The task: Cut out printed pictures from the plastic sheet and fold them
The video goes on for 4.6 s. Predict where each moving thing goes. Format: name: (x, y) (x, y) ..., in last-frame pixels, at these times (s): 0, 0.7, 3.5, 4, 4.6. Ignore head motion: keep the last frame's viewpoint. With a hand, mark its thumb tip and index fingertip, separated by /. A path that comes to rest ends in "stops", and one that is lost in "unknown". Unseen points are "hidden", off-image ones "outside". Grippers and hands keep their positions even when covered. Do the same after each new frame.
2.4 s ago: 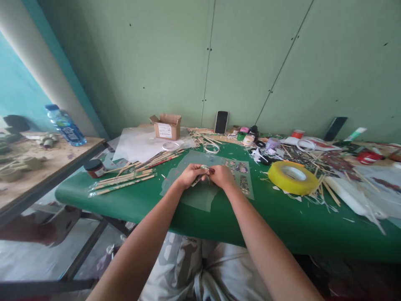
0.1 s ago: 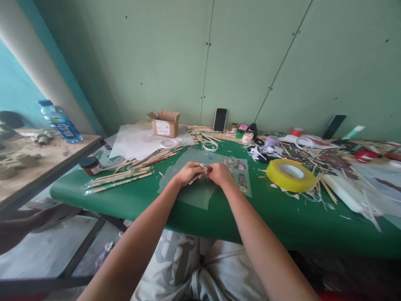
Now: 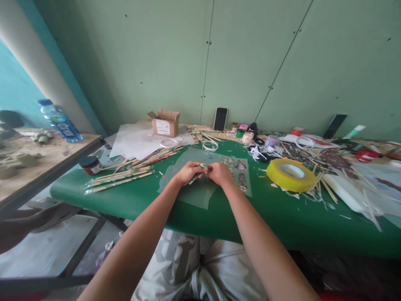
small printed picture cutout on clear plastic: (199, 173) (198, 173) (190, 155) stops
left hand: (207, 168)/(208, 170) (208, 170)/(209, 172) (201, 157)/(204, 158) stops

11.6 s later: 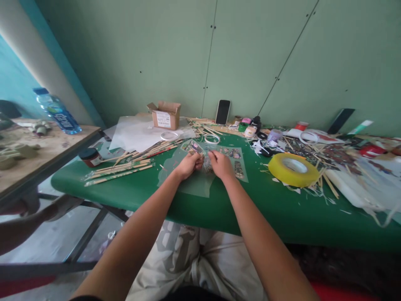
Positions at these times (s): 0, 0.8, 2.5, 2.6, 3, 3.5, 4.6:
small printed picture cutout on clear plastic: (194, 148) (198, 152) (193, 146) (193, 146) (197, 147) (191, 146) (205, 158)
right hand: (209, 154)/(210, 159) (206, 153)/(209, 160) (205, 156)/(207, 160) (208, 154)/(209, 158) (215, 150)/(212, 149) (209, 157)/(207, 155) (212, 152)/(212, 159)

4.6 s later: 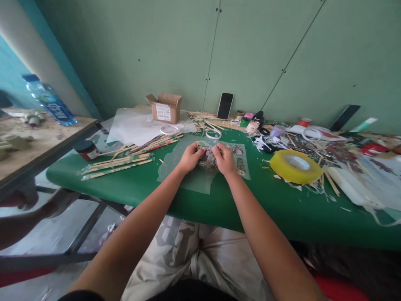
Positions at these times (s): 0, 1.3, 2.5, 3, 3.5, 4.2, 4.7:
small printed picture cutout on clear plastic: (206, 153) (201, 148) (201, 149) (201, 149) (202, 150) (208, 154) (211, 136)
left hand: (207, 146)/(208, 148) (207, 148)/(207, 153) (207, 150)/(207, 157) (208, 150)/(207, 157) (209, 150)/(209, 156) (211, 145)/(208, 153) (215, 130)/(211, 137)
right hand: (214, 147)/(213, 155) (209, 152)/(207, 156) (209, 153)/(208, 156) (210, 154)/(208, 157) (210, 154)/(208, 156) (219, 142)/(217, 147) (220, 127)/(221, 139)

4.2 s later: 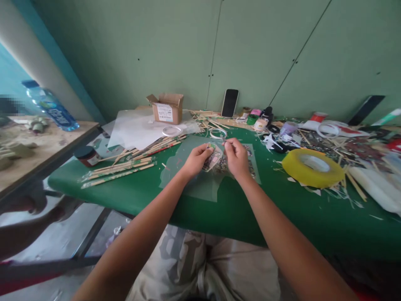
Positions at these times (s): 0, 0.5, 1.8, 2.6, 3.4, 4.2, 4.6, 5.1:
small printed picture cutout on clear plastic: (212, 157) (216, 138) (209, 149) (209, 150) (209, 149) (210, 150) (210, 150) (213, 145)
left hand: (216, 148)/(213, 156) (220, 132)/(215, 138) (216, 139)/(210, 147) (218, 139)/(211, 148) (218, 135)/(212, 147) (217, 137)/(209, 148) (217, 136)/(209, 147) (218, 140)/(215, 141)
right hand: (225, 144)/(223, 149) (225, 128)/(227, 140) (218, 143)/(220, 153) (217, 146)/(220, 155) (216, 146)/(219, 157) (215, 149)/(216, 158) (214, 149)/(215, 159) (221, 145)/(220, 150)

